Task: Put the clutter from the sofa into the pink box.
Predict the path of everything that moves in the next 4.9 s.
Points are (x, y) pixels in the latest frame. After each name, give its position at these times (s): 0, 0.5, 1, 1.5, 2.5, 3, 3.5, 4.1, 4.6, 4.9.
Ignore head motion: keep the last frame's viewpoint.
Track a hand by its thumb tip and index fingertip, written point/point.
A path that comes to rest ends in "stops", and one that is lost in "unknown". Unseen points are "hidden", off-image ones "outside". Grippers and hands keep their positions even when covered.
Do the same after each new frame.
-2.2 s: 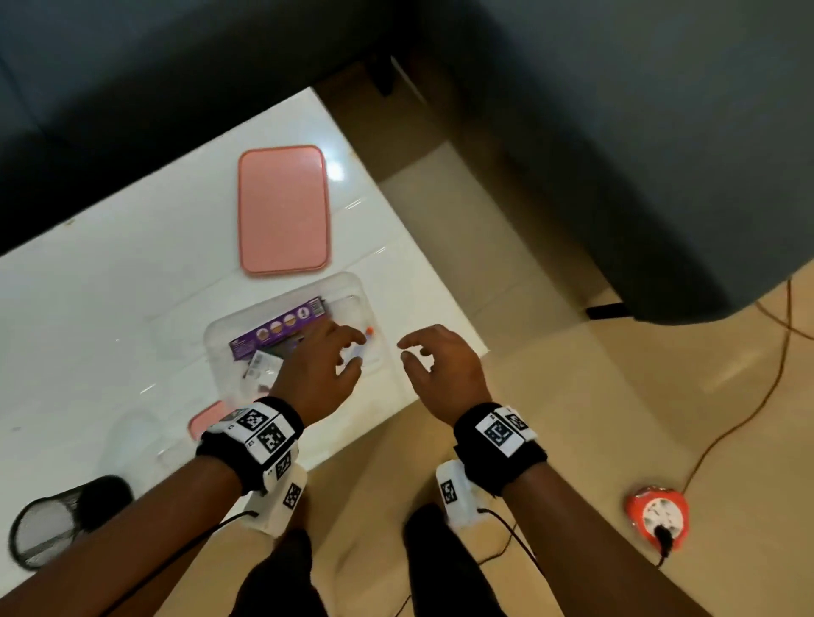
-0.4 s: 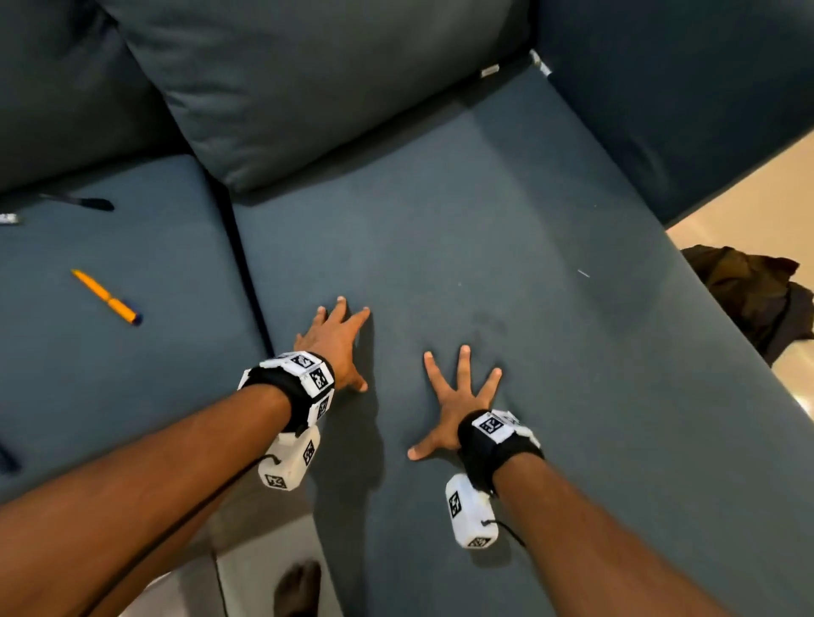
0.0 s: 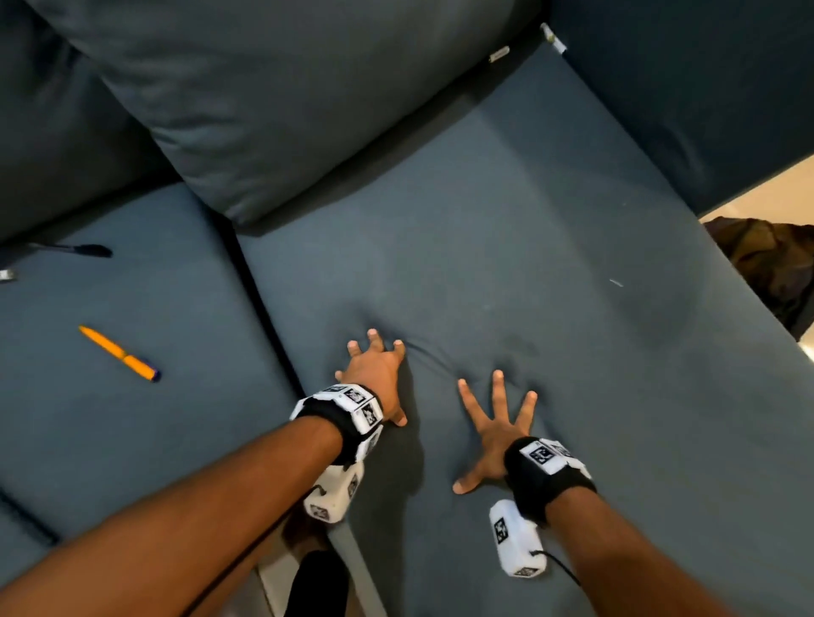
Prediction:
left hand: (402, 428)/(400, 345) (143, 462)/(146, 431) outside outside outside outside outside outside outside outside
right hand: (458, 498)/(464, 381) (393, 424)/(426, 388) (8, 341)/outside outside outside outside outside outside outside outside

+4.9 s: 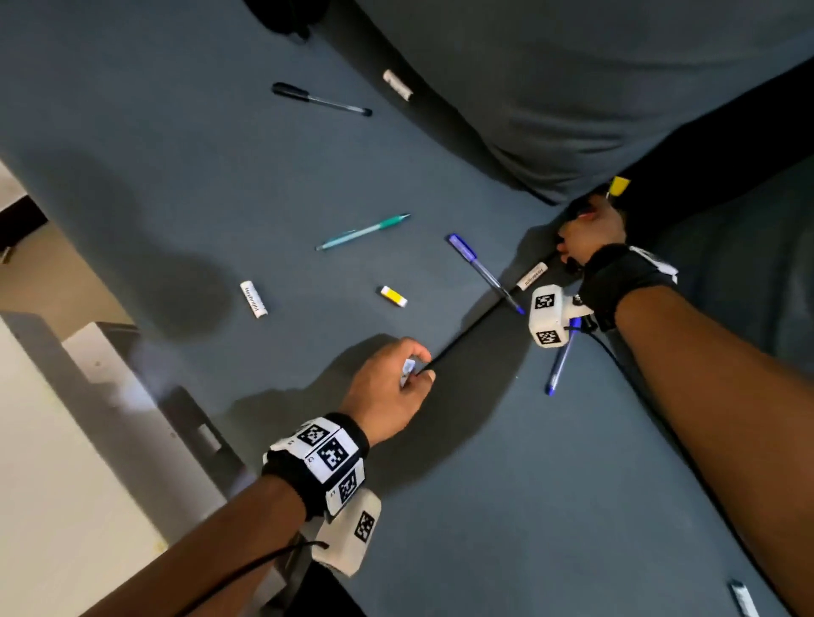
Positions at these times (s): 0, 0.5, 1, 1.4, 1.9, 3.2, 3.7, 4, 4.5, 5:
small blue and white box: (407, 370) (341, 348) (272, 326) (214, 306) (198, 217) (216, 206) (203, 201) (203, 202) (186, 359) outside
small red box: (581, 289) (531, 361) (425, 317) (394, 311) (383, 216) (240, 5) (345, 103) (383, 83) (466, 467) outside
small dark bottle: (581, 273) (536, 347) (426, 303) (397, 299) (386, 206) hidden hidden hidden hidden hidden
yellow and metal stapler: (613, 193) (563, 331) (437, 277) (410, 270) (399, 182) outside (355, 64) (404, 27) (466, 403) (483, 565)
small yellow and white eraser: (393, 295) (406, 297) (350, 316) hidden hidden hidden hidden hidden hidden hidden
black eye mask: (286, 13) (286, 13) (286, 13) (286, 13) (286, 13) outside (296, 71) (323, 36) (436, 410) (454, 605)
left hand: (429, 373)/(428, 361) (401, 306)/(409, 294) (354, 326)/(364, 297) (235, 290)/(224, 290) (233, 220)/(202, 218) (246, 224)/(204, 215) (243, 221)/(201, 215) (243, 222)/(201, 220) (219, 357)/(211, 362) outside
right hand: (573, 213)/(575, 207) (513, 361)/(524, 322) (415, 322)/(407, 282) (388, 318)/(378, 284) (379, 228)/(366, 196) (235, 17)/outside (336, 113)/(344, 93) (360, 81)/(375, 64) (446, 455)/(451, 434) outside

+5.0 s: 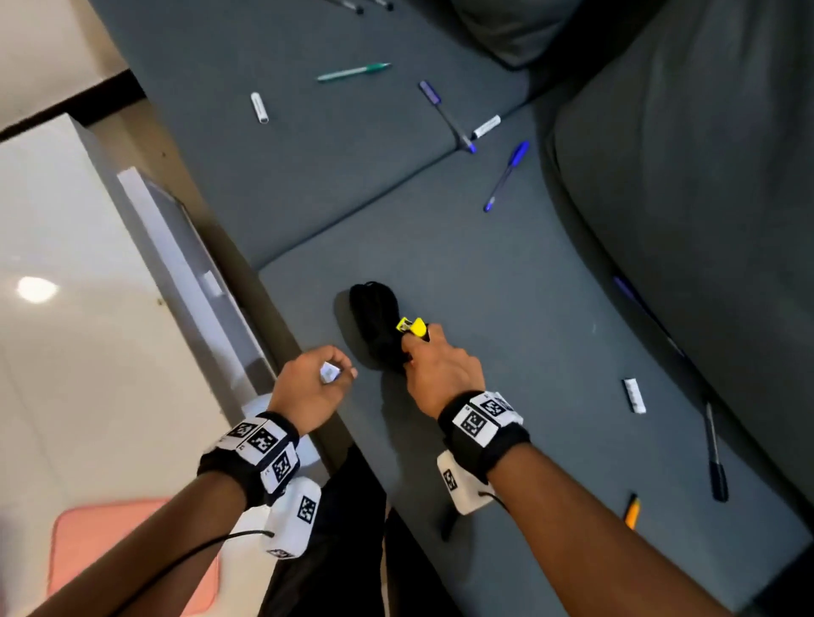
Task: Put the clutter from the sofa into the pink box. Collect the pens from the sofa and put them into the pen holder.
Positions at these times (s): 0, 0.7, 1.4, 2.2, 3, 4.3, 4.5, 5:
small blue and white box: (329, 373) (157, 585) outside hidden hidden hidden hidden hidden
small red box: (355, 320) (274, 504) outside outside outside hidden hidden hidden
yellow and metal stapler: (412, 327) (257, 463) outside outside outside hidden hidden hidden
black eye mask: (378, 323) (211, 508) outside outside outside outside outside hidden
left hand: (352, 374)/(348, 376) (188, 564)/(182, 568) outside outside outside outside outside (410, 547)/(415, 515)
right hand: (411, 365)/(408, 353) (249, 516)/(256, 504) outside outside outside outside outside/(35, 616) (479, 547)/(477, 532)

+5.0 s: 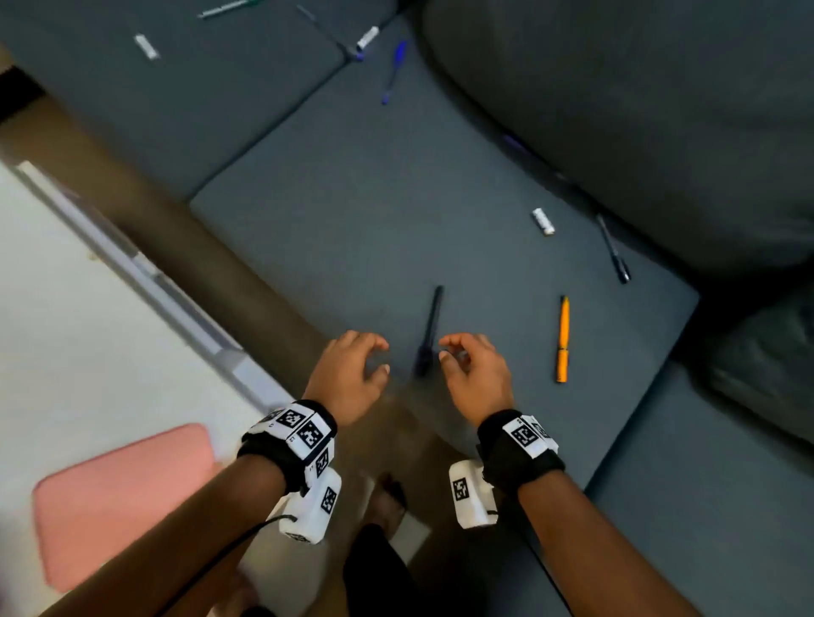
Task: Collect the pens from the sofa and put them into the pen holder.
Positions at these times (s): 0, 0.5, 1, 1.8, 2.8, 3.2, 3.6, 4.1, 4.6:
solid black pen: (430, 331) (458, 311) (531, 254) (572, 284) (465, 226) (367, 190) (331, 201) (331, 198) (306, 137)
orange pen: (562, 340) (567, 326) (549, 250) (606, 301) (463, 217) (362, 173) (323, 188) (324, 183) (298, 124)
clear pen with black cap: (613, 248) (613, 248) (613, 248) (631, 274) (456, 210) (357, 173) (318, 186) (318, 181) (293, 120)
clear pen with blue cap: (534, 158) (534, 158) (534, 158) (534, 158) (534, 158) (512, 145) (427, 179) (368, 173) (317, 115)
left hand: (384, 372)/(384, 353) (454, 339)/(461, 293) (533, 243)/(540, 267) (576, 293)/(571, 282) (474, 225)/(480, 228) (373, 176)/(381, 177) (331, 185)/(339, 186) (333, 180)/(342, 184) (310, 134)/(316, 118)
right hand: (443, 358)/(438, 347) (548, 346)/(561, 333) (546, 276)/(545, 268) (630, 284)/(636, 297) (469, 253)/(466, 229) (506, 165)/(519, 148) (427, 199)/(410, 197) (371, 194)/(373, 179) (376, 87)/(388, 85)

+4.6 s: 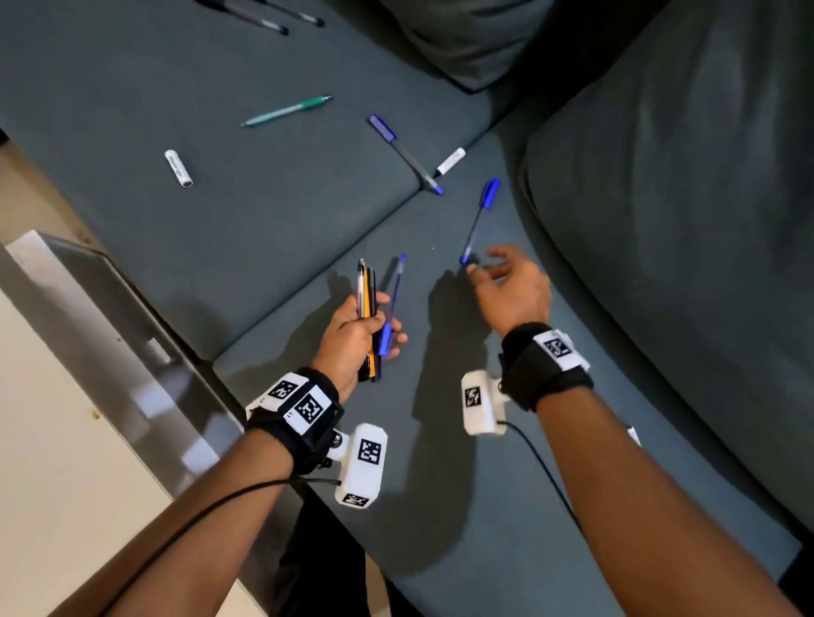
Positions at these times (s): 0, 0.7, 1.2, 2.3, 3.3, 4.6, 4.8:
solid black pen: (374, 321) (337, 305) (329, 266) hidden hidden hidden hidden
orange pen: (368, 312) (330, 300) (322, 266) hidden (228, 247) (249, 215) (204, 155)
clear pen with black cap: (361, 299) (318, 281) (312, 258) hidden hidden hidden hidden
clear pen with blue cap: (393, 305) (351, 281) (351, 281) (220, 241) (194, 189) (242, 196) (191, 134)
clear pen with blue cap: (478, 221) (428, 325) (350, 296) (234, 251) (241, 238) (272, 240) (232, 191)
clear pen with purple-blue cap: (406, 154) (406, 154) (406, 154) (296, 236) (227, 213) (275, 216) hidden
green pen: (286, 111) (286, 111) (286, 111) (286, 111) (296, 141) (276, 225) (242, 183)
left hand: (379, 320)/(391, 304) (334, 311)/(350, 296) (339, 272)/(336, 277) (242, 222)/(247, 231) (230, 208)/(229, 203) (273, 222)/(274, 200) (235, 176)/(233, 156)
right hand: (471, 267)/(484, 255) (444, 304)/(429, 297) (368, 276)/(346, 261) (295, 242)/(275, 233) (289, 163)/(283, 150) (275, 211)/(258, 199) (259, 126)/(257, 115)

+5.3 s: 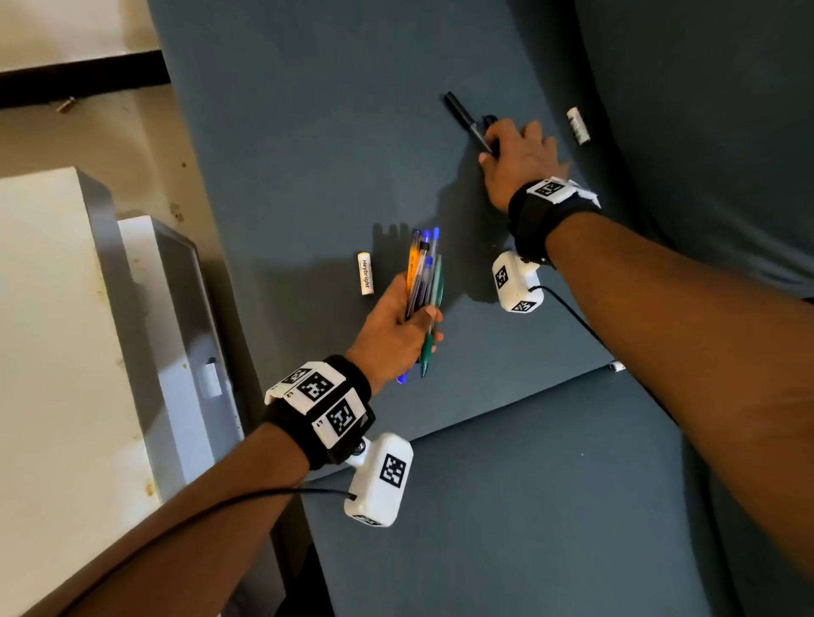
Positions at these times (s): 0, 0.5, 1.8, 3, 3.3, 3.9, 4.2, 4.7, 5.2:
orange pen: (412, 274) (424, 338) (471, 501) outside outside outside outside outside outside
clear pen with blue cap: (430, 274) (441, 341) (485, 512) outside outside outside outside outside outside
clear pen with blue cap: (417, 303) (428, 366) (471, 540) outside outside outside outside outside outside
green pen: (431, 315) (441, 387) (504, 581) outside outside outside outside outside outside
clear pen with black cap: (471, 126) (499, 378) (598, 551) outside outside outside outside outside outside
clear pen with black cap: (496, 135) (510, 357) (601, 519) outside outside outside outside outside outside
left hand: (429, 307)/(440, 284) (436, 371)/(449, 348) (479, 535)/(498, 516) outside outside outside outside outside outside
right hand: (485, 158)/(493, 143) (517, 404)/(518, 391) (605, 585)/(596, 575) outside outside outside outside outside outside

